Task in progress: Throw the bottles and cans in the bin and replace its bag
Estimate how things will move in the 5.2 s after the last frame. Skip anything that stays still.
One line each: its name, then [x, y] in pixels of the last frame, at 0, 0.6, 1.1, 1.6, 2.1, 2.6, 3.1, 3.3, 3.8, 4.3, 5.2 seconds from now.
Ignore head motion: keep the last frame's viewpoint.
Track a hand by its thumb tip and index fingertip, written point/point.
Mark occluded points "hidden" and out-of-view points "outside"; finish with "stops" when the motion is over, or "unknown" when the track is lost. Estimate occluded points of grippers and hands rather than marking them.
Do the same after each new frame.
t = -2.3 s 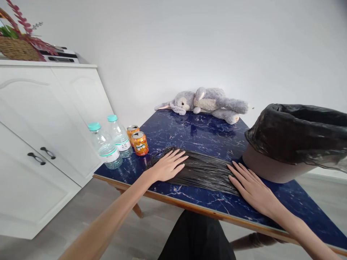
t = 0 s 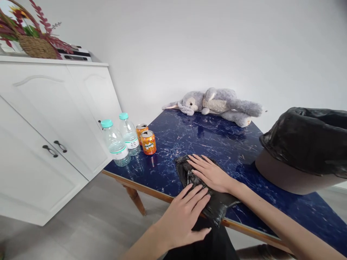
folded black trash bag: [207, 190] [207, 182] [209, 180] [206, 173] [210, 175] [210, 177] [226, 148] [235, 142] [243, 143] [245, 140] [245, 140]
left hand: [212, 230]/[212, 197] [195, 197]/[202, 193] [192, 170]/[195, 154] [205, 182]/[207, 170] [199, 181]/[204, 169] [188, 166]/[189, 160] [184, 162]/[185, 158] [184, 162]/[185, 159] [185, 163]/[186, 159] [186, 165]/[189, 164] [187, 161]/[188, 164]
right hand: [194, 173]/[187, 160] [219, 204]/[208, 180] [210, 165]/[209, 168] [209, 168]/[205, 156] [202, 184]/[201, 167] [184, 211]/[190, 186] [212, 156]/[215, 150] [225, 145]/[228, 144] [227, 144]/[231, 145] [223, 171]/[225, 160] [224, 177]/[224, 165]

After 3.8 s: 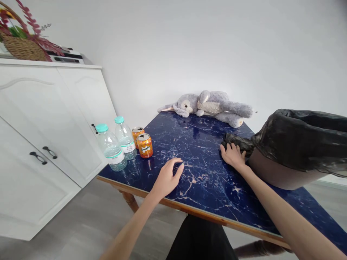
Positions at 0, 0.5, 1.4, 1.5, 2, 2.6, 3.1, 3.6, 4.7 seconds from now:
left hand: [183, 166]/[184, 162] [184, 168]/[187, 166] [185, 164]/[186, 166] [185, 163]/[186, 165] [184, 158]/[184, 162] [184, 162]/[184, 165] [183, 162]/[184, 165] [182, 159]/[182, 162] [181, 159]/[181, 162]
right hand: [223, 146]/[226, 146] [220, 172]/[221, 161] [221, 178]/[221, 165] [220, 177]/[221, 165] [221, 176]/[221, 164] [221, 179]/[221, 166] [221, 179]/[220, 167] [221, 176]/[218, 165] [321, 136]/[317, 123]

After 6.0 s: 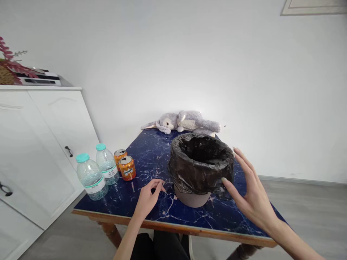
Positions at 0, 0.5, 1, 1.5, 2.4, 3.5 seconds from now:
right hand: [225, 179]/[233, 154] [229, 204]/[225, 191] [228, 202]/[228, 188] [229, 202]/[228, 188] unknown

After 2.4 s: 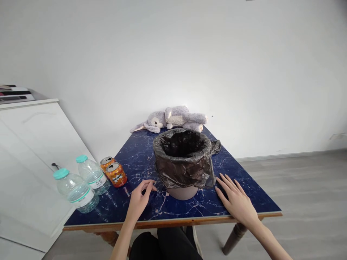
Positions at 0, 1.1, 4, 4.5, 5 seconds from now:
clear water bottle with teal cap: [78, 191] [78, 191] [174, 146] [173, 151] [173, 151]
clear water bottle with teal cap: [93, 176] [93, 176] [93, 176] [96, 179] [117, 113]
left hand: [153, 182]/[155, 183] [153, 182]/[155, 183] [156, 136]/[152, 121] [96, 160]/[93, 155] [98, 106]/[78, 60]

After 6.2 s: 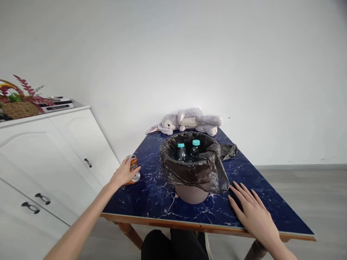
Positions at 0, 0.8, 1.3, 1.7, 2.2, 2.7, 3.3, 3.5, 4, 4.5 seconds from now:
orange soda can: [133, 178] [133, 200] [133, 200] [133, 200] [133, 200] [133, 200] [134, 172] [125, 140] [185, 145] [180, 145]
orange soda can: [132, 162] [142, 163] [131, 186] [138, 184] [140, 168] [191, 157] stops
left hand: [140, 167]/[135, 160] [150, 167]/[144, 157] [136, 190]/[129, 177] [143, 188]/[137, 175] [145, 170]/[135, 160] [172, 145]/[159, 122] [141, 177]/[136, 165] [139, 147]/[122, 134] [178, 140]/[169, 113] unknown
right hand: [230, 201]/[230, 186] [231, 201]/[231, 187] [232, 203]/[231, 187] [231, 202]/[230, 187] [231, 202]/[230, 187] [230, 200]/[230, 188] [230, 200]/[229, 186] [230, 200]/[229, 186] [229, 200]/[228, 186] [225, 182]/[220, 178]

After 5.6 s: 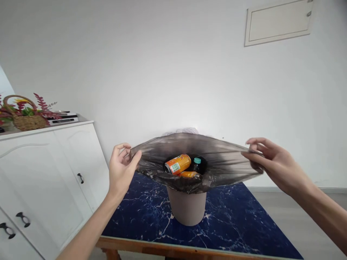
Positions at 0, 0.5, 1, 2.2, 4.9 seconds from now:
black bin liner: [190, 162] [190, 179] hidden [193, 157] [195, 160]
left hand: [143, 152]/[132, 151] [128, 201]/[124, 189] unknown
right hand: [242, 153]/[244, 147] [249, 201]/[245, 197] unknown

